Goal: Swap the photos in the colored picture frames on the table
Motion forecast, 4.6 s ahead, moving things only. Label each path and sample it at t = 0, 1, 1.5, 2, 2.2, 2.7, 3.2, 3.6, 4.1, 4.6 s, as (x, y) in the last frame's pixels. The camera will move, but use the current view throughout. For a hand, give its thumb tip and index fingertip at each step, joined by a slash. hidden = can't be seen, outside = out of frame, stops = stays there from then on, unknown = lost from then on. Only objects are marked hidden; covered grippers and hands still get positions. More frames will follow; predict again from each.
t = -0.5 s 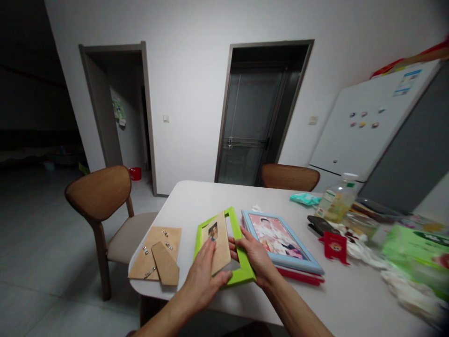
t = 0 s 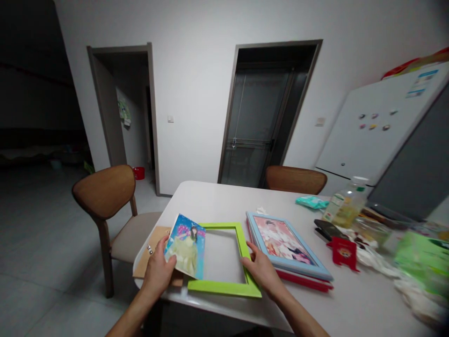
brown backing board with stand: (156, 254) (156, 254) (156, 254) (156, 254) (156, 254) (156, 254) (156, 254) (156, 254) (161, 254) (204, 247)
bundle of photo sheets (beige insert and blue portrait): (186, 246) (195, 248) (218, 224) (221, 236) (231, 248) (223, 254) (221, 256) (219, 259) (224, 257) (224, 257)
left hand: (172, 255)/(171, 236) (194, 274)/(195, 258) unknown
right hand: (243, 256)/(246, 241) (211, 251)/(211, 235) (225, 227)/(226, 220) (241, 240)/(239, 225) (245, 242)/(237, 226) (235, 243)/(229, 236) (229, 244)/(234, 245) (220, 247)/(219, 241) (164, 279)/(165, 258) (221, 264)/(211, 249)

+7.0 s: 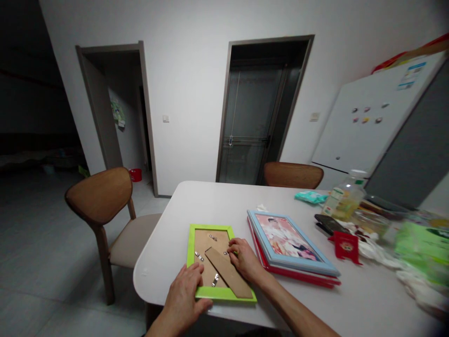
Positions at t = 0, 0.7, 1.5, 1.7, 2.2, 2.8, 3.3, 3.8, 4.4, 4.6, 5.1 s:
green picture frame: (217, 261) (218, 262) (217, 260) (217, 263) (216, 260) (216, 260) (218, 260) (219, 266) (229, 246) (239, 241) (297, 231)
brown backing board with stand: (215, 260) (215, 259) (215, 259) (215, 259) (215, 259) (215, 259) (215, 259) (217, 264) (224, 247) (221, 231) hidden
bundle of photo sheets (beige insert and blue portrait): hidden hidden hidden hidden hidden hidden hidden hidden hidden (237, 230) (291, 230)
left hand: (206, 302)/(206, 272) (206, 305)/(206, 273) (206, 305)/(207, 274) (206, 306)/(206, 275) (208, 304)/(207, 276) (206, 304)/(207, 281) (206, 301)/(207, 275) (222, 310)/(218, 278) (226, 287)/(223, 285) (247, 265)/(233, 243) (276, 244)/(271, 234)
right hand: (231, 252)/(227, 254) (215, 232)/(215, 233) (212, 229)/(212, 231) (209, 237)/(207, 238) (200, 256)/(198, 261) (216, 279)/(212, 284) (222, 293)/(214, 294) (242, 267)/(239, 252) (223, 259)/(212, 263) (244, 250)/(239, 240) (314, 232)/(308, 222)

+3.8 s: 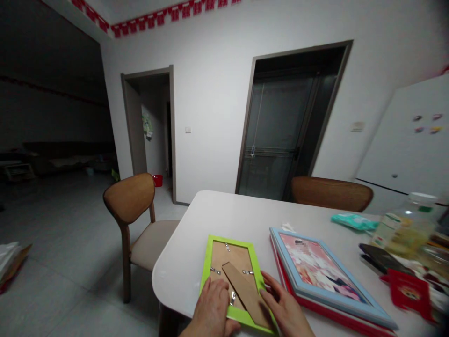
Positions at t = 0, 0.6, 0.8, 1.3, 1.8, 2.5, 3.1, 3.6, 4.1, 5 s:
green picture frame: (236, 281) (246, 260) (257, 256) (330, 257) (321, 258) (235, 219) (244, 223) (244, 223) (244, 223) (235, 226)
brown backing board with stand: (234, 279) (242, 261) (240, 243) hidden hidden hidden hidden hidden hidden hidden
bundle of photo sheets (beige insert and blue portrait): hidden hidden (256, 245) (324, 255) (316, 257) (235, 218) (237, 218) (241, 218) (238, 221) (234, 225)
stack of light blue and red picture frames: (321, 273) (321, 273) (321, 273) (321, 273) (324, 289) (235, 236) (235, 223) stops
left hand: (237, 330)/(234, 294) (243, 302)/(240, 301) (267, 283)/(252, 258) (303, 269)/(297, 256) (303, 294)/(293, 264) (214, 242)/(216, 223) (255, 214)/(236, 186) (244, 210)/(233, 197) (219, 192)/(231, 218) (225, 232)/(228, 235)
right hand: (261, 288)/(259, 271) (241, 273)/(229, 276) (264, 268)/(259, 256) (355, 263)/(347, 250) (356, 282)/(336, 268) (253, 230)/(248, 226) (252, 210)/(264, 182) (249, 211)/(248, 200) (248, 195)/(245, 219) (237, 250)/(235, 243)

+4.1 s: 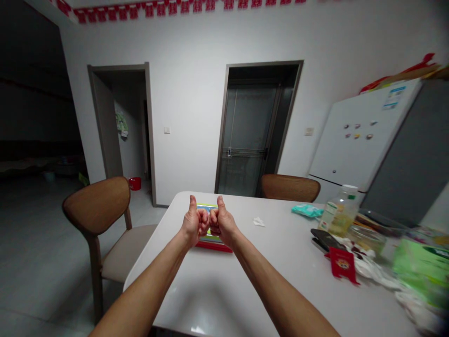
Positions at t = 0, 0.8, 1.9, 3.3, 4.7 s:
green picture frame: (209, 223) (209, 226) (214, 295) stops
left hand: (192, 195)/(203, 220) (201, 233)/(203, 236) outside/(239, 328) (187, 295)/(188, 274) (186, 295)/(188, 275)
right hand: (219, 196)/(216, 220) (212, 250)/(210, 244) (239, 281)/(236, 263) (209, 258)/(209, 261) (221, 329)/(207, 317)

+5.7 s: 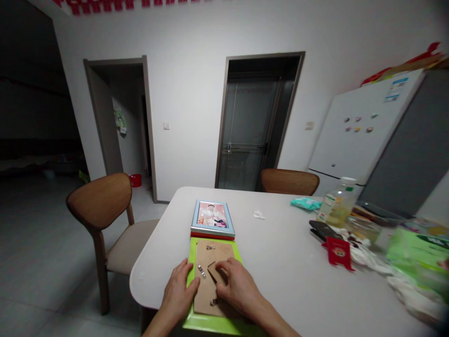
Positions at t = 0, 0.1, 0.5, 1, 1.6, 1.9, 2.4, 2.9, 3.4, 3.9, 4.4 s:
green picture frame: (217, 283) (217, 283) (219, 287) (221, 286) (220, 278) (220, 277) (227, 283) stops
brown backing board with stand: (214, 278) (214, 273) (179, 268) (165, 272) (153, 267) stops
bundle of photo sheets (beige insert and blue portrait): hidden hidden (215, 274) (215, 274) (209, 265) (200, 254) (184, 273) (188, 275) (186, 274) (222, 255) (220, 269)
left hand: (195, 279)/(193, 265) (197, 274)/(195, 265) (171, 258)/(170, 263) (152, 261)/(151, 258) (235, 320)/(222, 267) (197, 291)/(201, 260) (170, 286)/(168, 274) (172, 288)/(169, 275) (178, 284)/(178, 274) (217, 301)/(229, 274) (223, 317)/(234, 295)
right hand: (223, 283)/(216, 271) (222, 281)/(215, 269) (225, 271)/(223, 257) (245, 276)/(240, 255) (229, 260)/(236, 238) (234, 259)/(239, 239) (249, 273)/(246, 257) (240, 275)/(235, 261) (210, 284)/(205, 276) (230, 246)/(219, 243) (231, 267)/(222, 255)

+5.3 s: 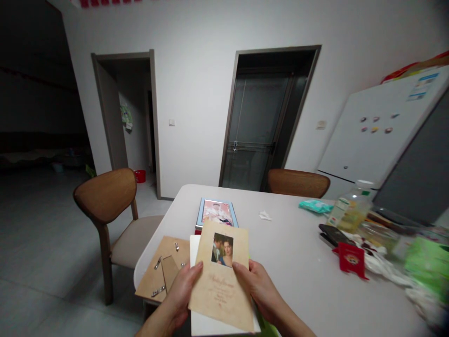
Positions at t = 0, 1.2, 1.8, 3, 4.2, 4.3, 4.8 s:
brown backing board with stand: (164, 269) (164, 269) (164, 269) (164, 269) (164, 269) (162, 269) (218, 275)
bundle of photo sheets (beige insert and blue portrait): (222, 275) (230, 274) (230, 278) (226, 281) stops
left hand: (206, 267)/(210, 259) (198, 296)/(203, 272) (202, 301)/(208, 279) (216, 306)/(221, 286) (145, 302)/(153, 278) (147, 298)/(152, 277) (200, 309)/(206, 282)
right hand: (231, 263)/(223, 263) (236, 259)/(235, 247) (236, 259)/(232, 252) (224, 261)/(224, 251) (163, 308)/(165, 279) (164, 308)/(163, 276) (237, 312)/(224, 280)

